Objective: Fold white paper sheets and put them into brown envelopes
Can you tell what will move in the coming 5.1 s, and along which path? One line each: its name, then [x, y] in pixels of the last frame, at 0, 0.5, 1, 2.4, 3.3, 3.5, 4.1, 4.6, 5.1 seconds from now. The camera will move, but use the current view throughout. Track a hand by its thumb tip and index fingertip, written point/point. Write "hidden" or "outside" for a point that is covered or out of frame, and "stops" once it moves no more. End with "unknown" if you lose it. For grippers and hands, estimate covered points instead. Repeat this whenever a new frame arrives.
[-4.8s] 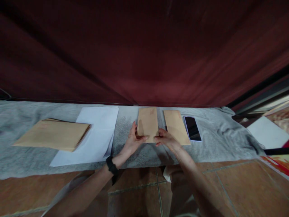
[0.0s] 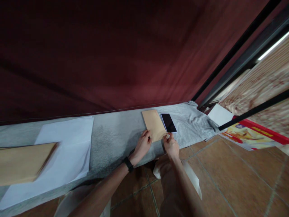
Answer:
white paper sheet: [63, 154] [63, 154] [63, 154] [59, 153] [122, 141] stops
left hand: [150, 140]/[153, 131] [152, 141]/[155, 135] [147, 143]/[150, 136] [77, 163]/[81, 159] [116, 144]/[117, 136] [117, 145]/[117, 137] [115, 141]/[114, 134] [129, 131]/[128, 125] [122, 129]/[119, 122]
right hand: [165, 137]/[167, 135] [165, 137]/[166, 135] [164, 136]/[166, 132] [118, 151]/[115, 151] unknown

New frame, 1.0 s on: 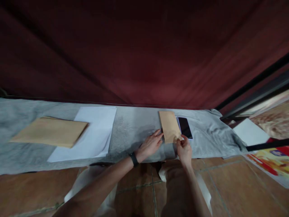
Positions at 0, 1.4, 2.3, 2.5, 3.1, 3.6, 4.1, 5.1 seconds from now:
white paper sheet: [91, 133] [89, 131] [137, 134] stops
left hand: [160, 142]/[164, 136] [101, 143]/[103, 140] [132, 135]/[133, 128] [132, 136]/[133, 129] [131, 133]/[131, 126] [144, 126]/[144, 121] [138, 123]/[136, 116] [137, 147]/[140, 137]
right hand: [178, 139]/[180, 136] [133, 142]/[130, 141] unknown

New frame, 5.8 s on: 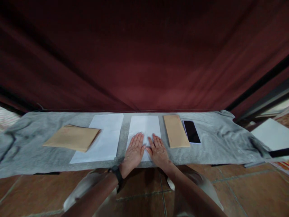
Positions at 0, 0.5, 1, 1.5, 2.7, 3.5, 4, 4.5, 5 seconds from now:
left hand: [144, 146]/[143, 136] [145, 135]/[143, 127] [145, 136]/[147, 129] [148, 137]/[147, 129] [136, 123]/[133, 118] [155, 151]/[158, 142] [163, 166]/[168, 158] [160, 171]/[167, 164] [152, 155]/[154, 143]
right hand: [148, 149]/[149, 138] [151, 144]/[152, 134] [148, 135]/[149, 128] [148, 120]/[150, 114] [152, 131]/[154, 124] [154, 131]/[155, 124] [153, 131]/[155, 124] [154, 132]/[156, 125] [150, 134]/[153, 126]

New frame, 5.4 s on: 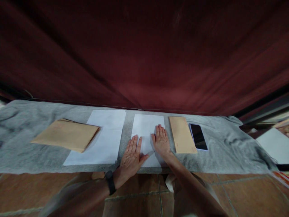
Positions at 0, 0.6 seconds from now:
left hand: [148, 156]/[141, 139] [149, 136]/[144, 126]

